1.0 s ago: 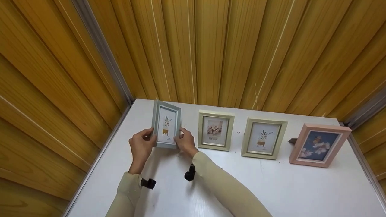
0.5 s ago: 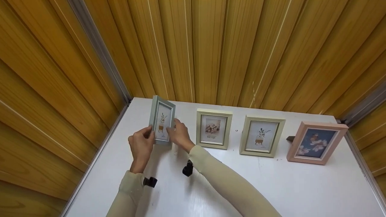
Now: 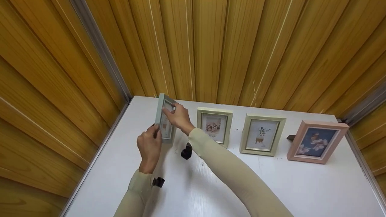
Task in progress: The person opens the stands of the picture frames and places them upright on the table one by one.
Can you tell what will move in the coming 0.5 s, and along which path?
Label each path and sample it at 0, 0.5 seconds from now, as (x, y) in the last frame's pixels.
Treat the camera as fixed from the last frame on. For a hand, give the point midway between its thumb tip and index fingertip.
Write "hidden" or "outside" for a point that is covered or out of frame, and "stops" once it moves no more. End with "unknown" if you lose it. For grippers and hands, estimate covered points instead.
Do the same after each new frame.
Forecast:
left hand: (162, 129) (171, 130)

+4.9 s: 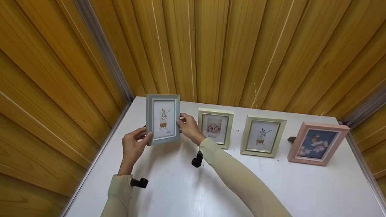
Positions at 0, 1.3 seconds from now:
left hand: (154, 133) (161, 127)
right hand: (180, 119) (188, 125)

